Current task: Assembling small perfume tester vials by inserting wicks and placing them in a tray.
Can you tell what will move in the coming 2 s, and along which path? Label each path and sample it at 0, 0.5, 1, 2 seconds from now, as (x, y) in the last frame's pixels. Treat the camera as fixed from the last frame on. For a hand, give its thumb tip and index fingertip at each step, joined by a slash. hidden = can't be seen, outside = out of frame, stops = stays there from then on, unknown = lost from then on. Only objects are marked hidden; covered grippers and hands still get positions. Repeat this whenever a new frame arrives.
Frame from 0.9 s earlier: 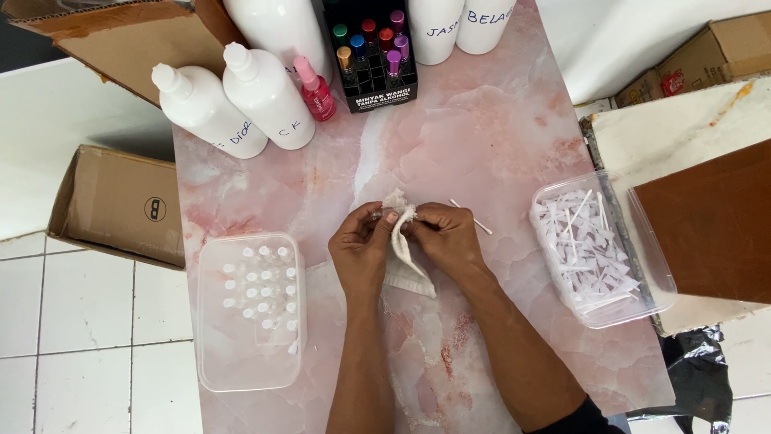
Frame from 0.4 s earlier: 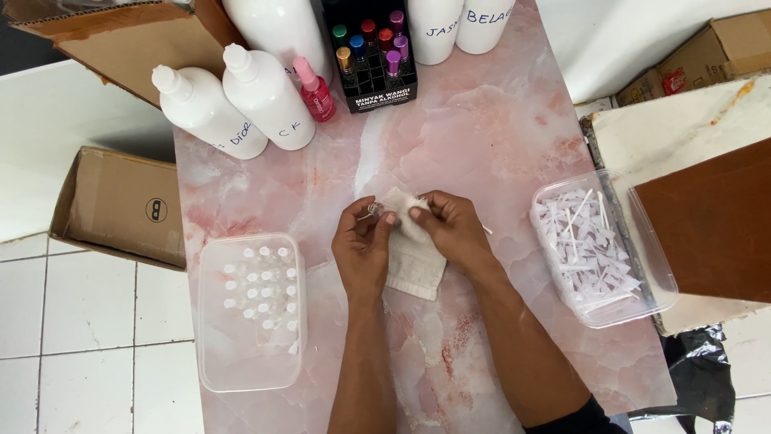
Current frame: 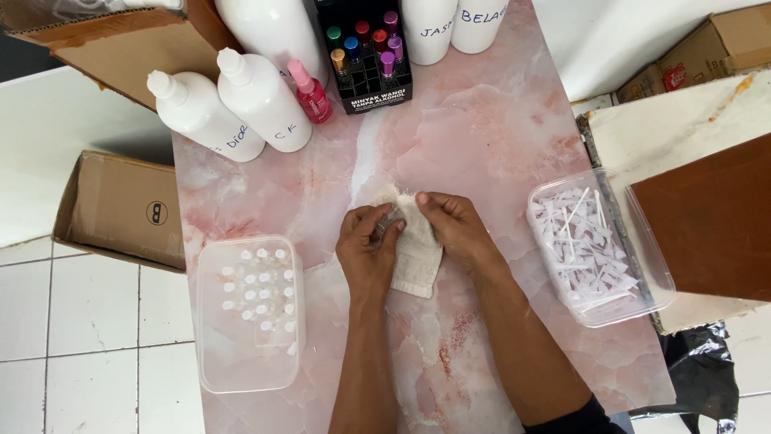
right hand: (424, 202)/(415, 211) (405, 215)/(405, 199) (395, 228)/(389, 217) (422, 195)/(401, 205)

